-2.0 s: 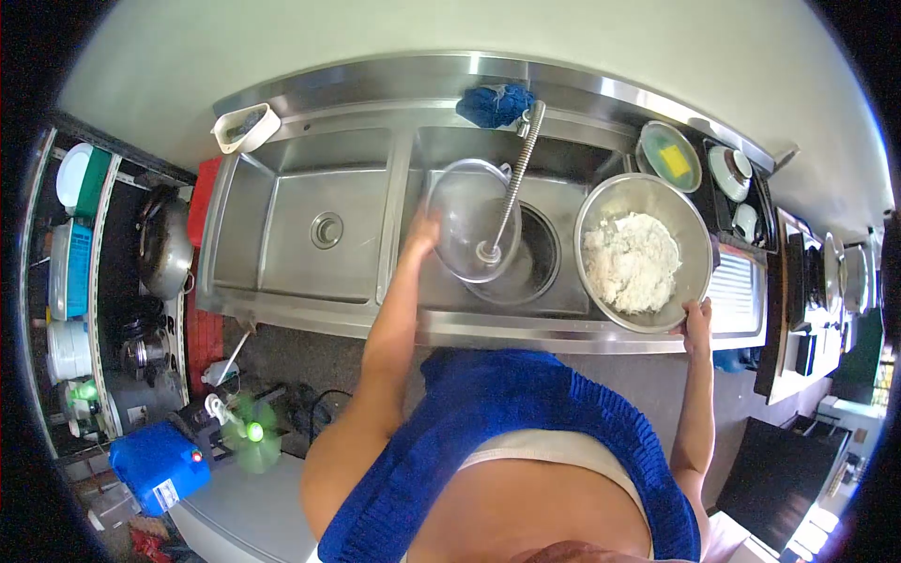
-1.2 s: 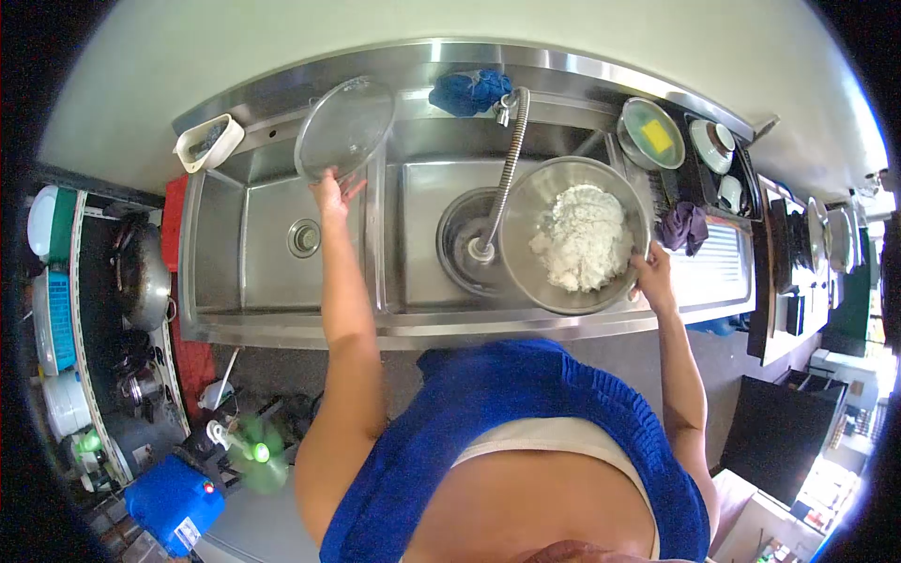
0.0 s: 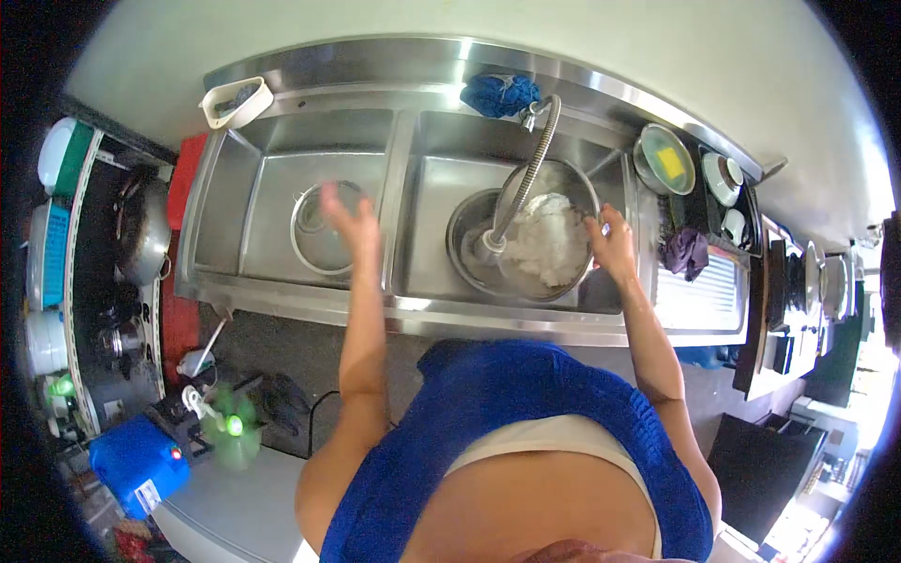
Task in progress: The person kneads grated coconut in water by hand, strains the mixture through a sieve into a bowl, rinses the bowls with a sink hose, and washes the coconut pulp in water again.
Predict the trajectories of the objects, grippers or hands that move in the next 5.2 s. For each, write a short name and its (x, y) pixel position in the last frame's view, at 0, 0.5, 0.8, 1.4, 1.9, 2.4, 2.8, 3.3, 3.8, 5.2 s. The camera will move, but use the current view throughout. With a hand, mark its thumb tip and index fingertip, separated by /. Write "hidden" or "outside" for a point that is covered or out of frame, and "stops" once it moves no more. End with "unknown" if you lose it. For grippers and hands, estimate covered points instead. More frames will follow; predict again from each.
large stainless steel bowl: (546, 231) (532, 231) (506, 216) (498, 221) (491, 223) (500, 225) stops
white grated coconut pulp: (545, 241) (531, 243) (502, 225) (494, 234) stops
left hand: (362, 200)/(334, 191) (480, 225)/(483, 233) (461, 249)/(462, 244) (465, 262)/(463, 256) (464, 267)/(463, 256) (469, 267)/(467, 258) (467, 268)/(468, 260) (467, 270)/(466, 260) stops
right hand: (590, 217)/(601, 226) (597, 207)/(598, 217) (546, 140)/(544, 145) (519, 127)/(535, 116) (539, 152)/(536, 142) (511, 129)/(510, 120) stops

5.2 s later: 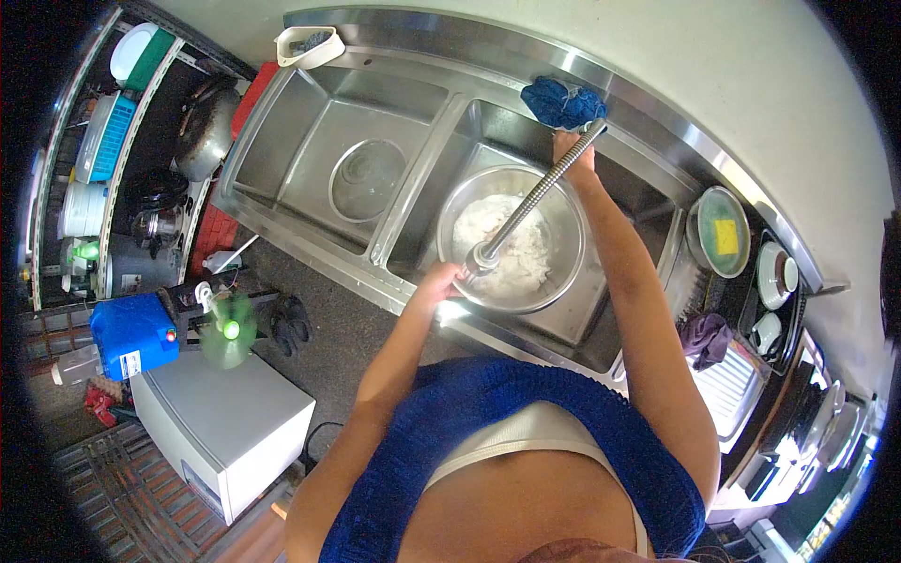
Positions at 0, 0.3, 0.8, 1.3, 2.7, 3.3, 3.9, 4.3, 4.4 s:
large stainless steel bowl: (511, 239) (510, 238) (509, 237) (502, 232) (519, 216) (489, 220) (500, 237) (508, 226) (511, 225)
white grated coconut pulp: (503, 248) (503, 247) (501, 243) (496, 228) (507, 250) (500, 259) (515, 274) stops
small chrome tap handle: (570, 137) (570, 137) (578, 142) hidden (592, 151) stops
left hand: (462, 271)/(467, 255) (462, 271)/(468, 255) (462, 270)/(465, 260) (457, 265)/(452, 246) (464, 237)/(449, 201) (442, 260)/(421, 218) (457, 274)/(442, 241) (465, 260)/(441, 222) (466, 259)/(443, 219)
right hand: (563, 135)/(563, 136) (561, 134)/(562, 135) (568, 147)/(571, 138) (555, 194)/(563, 175) (508, 282)/(506, 260) (490, 198)/(485, 182) (501, 232)/(497, 208) (514, 218)/(512, 214) (511, 223)/(507, 220)

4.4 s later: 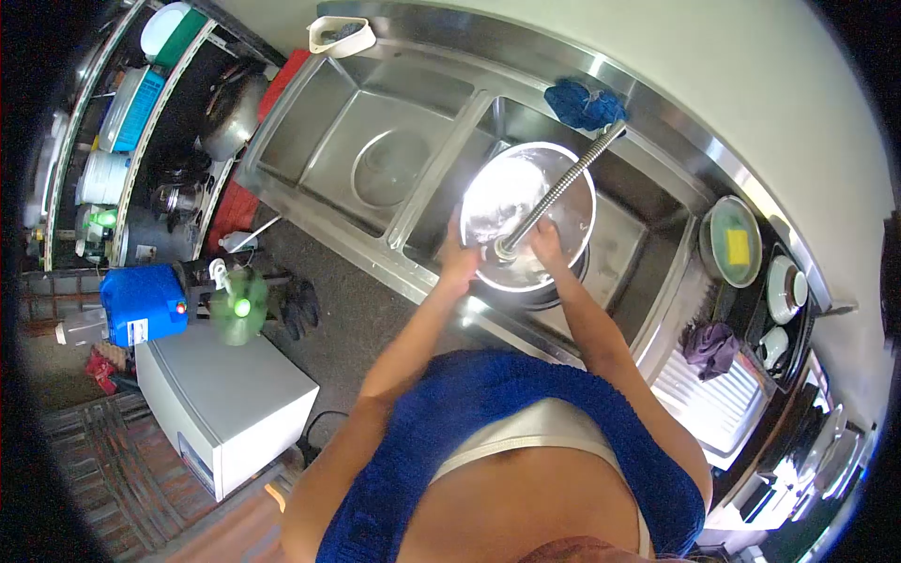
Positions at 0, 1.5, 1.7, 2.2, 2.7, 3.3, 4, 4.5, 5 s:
large stainless steel bowl: (528, 217) (529, 208) (512, 208) (492, 201) (506, 211) (532, 221) (543, 223) (540, 207) (502, 214)
dark round pot: (543, 293) (543, 293) (543, 293) (567, 280) (579, 286) stops
white grated coconut pulp: (527, 263) (528, 269) (528, 269) (554, 277) (572, 288) (567, 298) stops
left hand: (481, 246)/(462, 206) (470, 235)/(460, 197) (461, 238)/(441, 197) (452, 246)/(429, 208) (469, 254)/(454, 224) (482, 260)/(472, 226) (490, 255)/(475, 207) (483, 241)/(468, 195) (468, 257)/(466, 239)
right hand: (527, 217)/(524, 214) (527, 280)/(531, 267) (537, 274)/(541, 260) (582, 309)/(586, 301) (599, 312)/(601, 304) (525, 241)/(522, 228) (543, 230)/(543, 224) (593, 295)/(595, 289) (575, 143)/(575, 139)

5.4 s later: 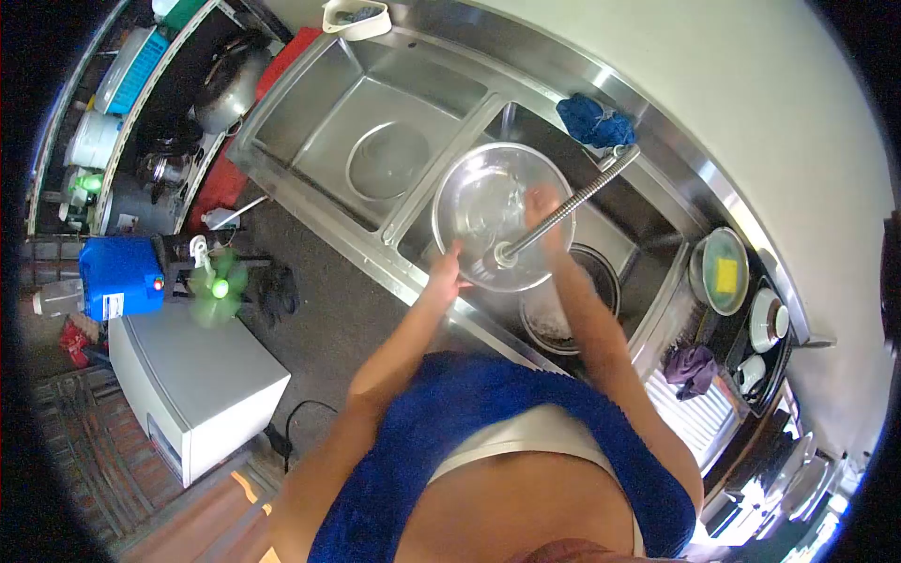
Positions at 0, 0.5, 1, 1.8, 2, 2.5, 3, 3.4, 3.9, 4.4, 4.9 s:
large stainless steel bowl: (503, 217) (497, 210) (489, 213) (490, 237) (489, 230) (482, 238) (481, 239) (497, 228) (510, 210) (482, 233) (512, 223)
flexible metal faucet hose: (570, 204) (570, 204) (570, 204) (561, 191) (559, 174) (572, 174) (575, 172) (582, 182) (580, 206) (590, 176) (591, 199)
left hand: (461, 239)/(463, 239) (449, 223)/(431, 201) (457, 228)/(433, 201) (467, 219)/(457, 185) (469, 223)/(462, 190) (447, 220)/(444, 195) (460, 214)/(463, 185) (473, 198)/(477, 163) (456, 184)/(462, 149) (451, 188)/(464, 150) (470, 178)/(495, 139)
right hand: (528, 192)/(535, 184) (491, 222)/(483, 243) (486, 258)/(473, 246) (492, 248)/(494, 226) (485, 213)/(486, 200) (494, 187)/(496, 185) (496, 185)/(503, 177) (503, 200)/(510, 187) (501, 223)/(506, 216) (517, 182)/(519, 176) (530, 221)/(534, 213)

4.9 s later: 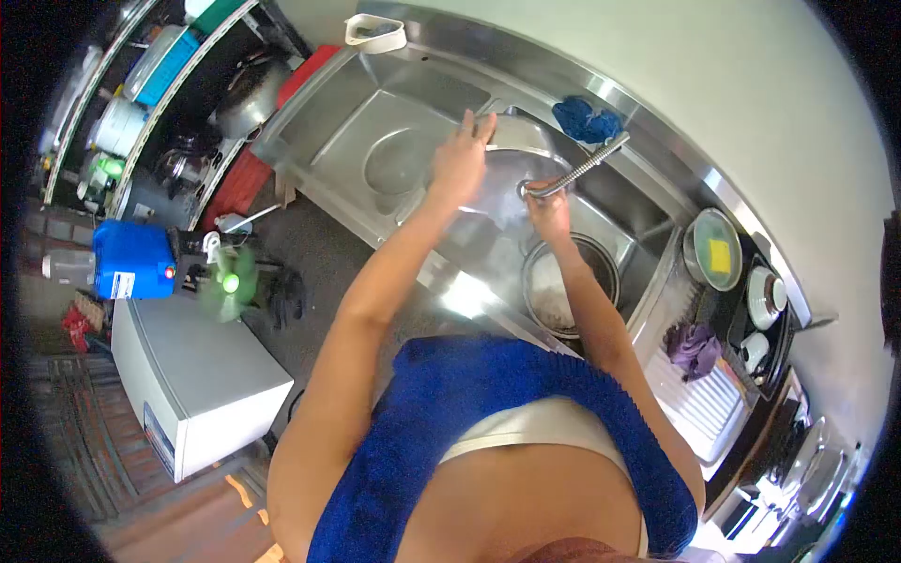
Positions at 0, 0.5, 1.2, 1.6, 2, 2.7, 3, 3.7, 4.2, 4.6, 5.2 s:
large stainless steel bowl: (510, 169) (461, 92) (762, 329) (700, 431) (696, 418) stops
dark round pot: (570, 286) (570, 286) (570, 286) (570, 286) (570, 286) (570, 282) (570, 279) (564, 266) (564, 266) (570, 282) (570, 276)
white grated coconut pulp: (553, 294) (553, 294) (553, 294) (553, 294) (553, 294) (563, 284) (564, 281) (560, 270) stops
flexible metal faucet hose: (580, 169) (582, 166) (582, 166) (582, 166) (582, 166) (582, 166) (587, 169) (599, 165) stops
left hand: (476, 145)/(495, 112) (392, 114)/(385, 78) (695, 312)/(716, 247) (516, 255)/(511, 251) (514, 224)/(507, 211) (515, 224)/(504, 179) (532, 214)/(528, 168) (418, 180)/(410, 149) (404, 162)/(400, 138) (513, 246)/(519, 243) (531, 255)/(530, 238)
right hand: (528, 192)/(531, 185) (539, 216)/(556, 190) (718, 368)/(719, 358) (664, 440)/(664, 430) (669, 431)/(665, 421) (580, 305)/(606, 313) (584, 307)/(611, 306) (585, 147)/(588, 146) (592, 170)/(602, 151) (567, 301)/(579, 294) (558, 262)/(572, 243)

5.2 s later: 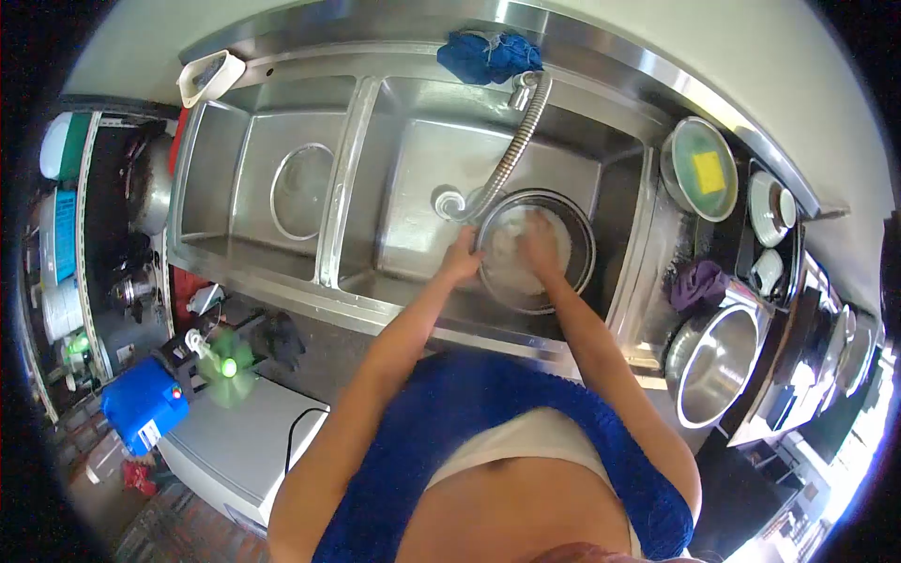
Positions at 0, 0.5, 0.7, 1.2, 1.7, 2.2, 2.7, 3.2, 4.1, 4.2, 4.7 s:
left hand: (482, 249)/(474, 227) (439, 235)/(437, 217) (418, 167)/(417, 151) (527, 117)/(531, 101) (516, 270)/(518, 277) (480, 242)/(478, 205) (510, 230)/(507, 210) (526, 234)/(519, 221) (530, 232)/(527, 216) (532, 232)/(525, 225) (529, 224)/(528, 219)
right hand: (516, 241)/(525, 212) (520, 263)/(513, 245) (522, 258)/(514, 248) (533, 254)/(546, 237) (520, 252)/(525, 230) (520, 290)/(518, 271) (533, 231)/(540, 231) (529, 238)/(530, 230) (533, 234)/(540, 233) (532, 232)/(535, 230) (533, 231)/(532, 228)

